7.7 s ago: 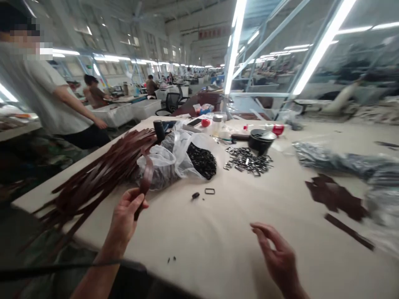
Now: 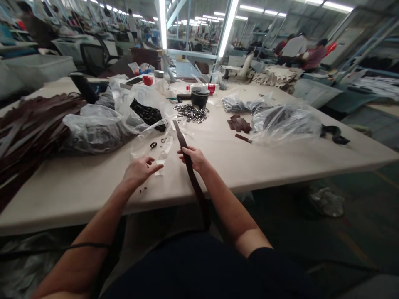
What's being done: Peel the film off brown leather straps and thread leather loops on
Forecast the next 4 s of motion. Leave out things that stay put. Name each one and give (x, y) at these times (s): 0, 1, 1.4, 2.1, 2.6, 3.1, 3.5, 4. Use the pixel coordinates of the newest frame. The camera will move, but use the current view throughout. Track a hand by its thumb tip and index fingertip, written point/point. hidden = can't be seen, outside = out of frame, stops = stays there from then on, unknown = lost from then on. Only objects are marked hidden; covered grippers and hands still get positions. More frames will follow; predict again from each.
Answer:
brown leather strap: (196, 184) (186, 169) (186, 161) (201, 189) (202, 189) (205, 193) (205, 193) (202, 199)
clear plastic film sleeve: (153, 149) (159, 153) (164, 155) (154, 142) (152, 146) (153, 150) (166, 149) (158, 136)
left hand: (162, 167)/(155, 166) (171, 174)/(167, 170) (179, 178)/(178, 178) (158, 150)/(161, 151) (164, 154)/(165, 158) (161, 157)/(163, 159) (170, 160)/(169, 164) (177, 164)/(173, 166)
right hand: (181, 149)/(181, 150) (168, 155)/(167, 156) (167, 153)/(167, 154) (198, 190)/(199, 197) (197, 190)/(199, 196) (201, 193)/(200, 198) (199, 194)/(199, 198) (199, 206)/(197, 208)

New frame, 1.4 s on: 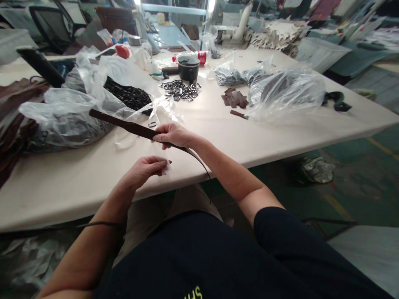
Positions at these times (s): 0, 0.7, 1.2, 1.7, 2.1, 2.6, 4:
brown leather strap: (175, 145) (194, 173) (195, 173) (199, 176) (198, 176) (195, 182) (180, 203)
clear plastic film sleeve: (148, 141) (136, 128) (134, 132) (136, 137) (151, 134) (137, 119) (149, 176)
left hand: (168, 164)/(168, 164) (143, 136)/(146, 137) (150, 140)/(151, 144) (148, 144)/(150, 145) (157, 146)/(156, 150) (164, 150)/(161, 152) (161, 188)/(172, 196)
right hand: (153, 138)/(152, 139) (190, 174)/(192, 181) (190, 174)/(192, 180) (194, 177)/(194, 182) (192, 178)/(193, 181) (193, 190)/(192, 191) (187, 211)/(196, 217)

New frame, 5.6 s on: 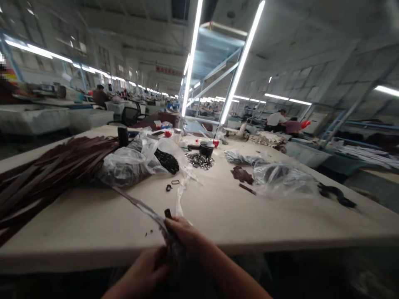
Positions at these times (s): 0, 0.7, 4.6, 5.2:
brown leather strap: (171, 245) (165, 265) hidden (90, 239)
clear plastic film sleeve: (171, 245) (165, 265) hidden (91, 246)
spare clear plastic film sleeve: (185, 187) (185, 187) (200, 180) (201, 175)
rectangular metal ring: (175, 182) (175, 182) (179, 177) (178, 174)
left hand: (173, 261)/(178, 246) (151, 191)/(156, 197) unknown
right hand: (163, 219)/(163, 233) (178, 210)/(169, 220) (179, 181)/(178, 182) (156, 173)/(156, 168)

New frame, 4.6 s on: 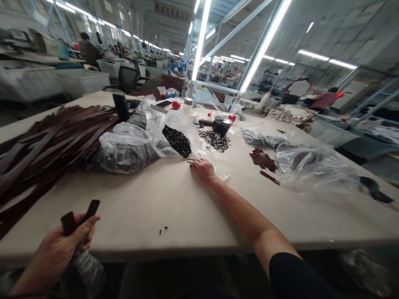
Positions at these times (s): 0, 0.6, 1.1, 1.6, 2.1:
brown leather strap: hidden (96, 236) (92, 232) (92, 232) (106, 235)
clear plastic film sleeve: hidden (98, 244) (95, 242) (94, 241) (110, 242)
clear plastic bag of leather loops: (127, 149) (127, 149) (127, 149) (119, 150) (147, 169)
plastic bag of black clasps: (176, 137) (175, 136) (182, 128) (182, 133) (182, 133)
right hand: (191, 165)/(190, 166) (164, 155)/(163, 148) (166, 134)/(164, 127) (124, 151)/(125, 154) (188, 188)/(186, 193)

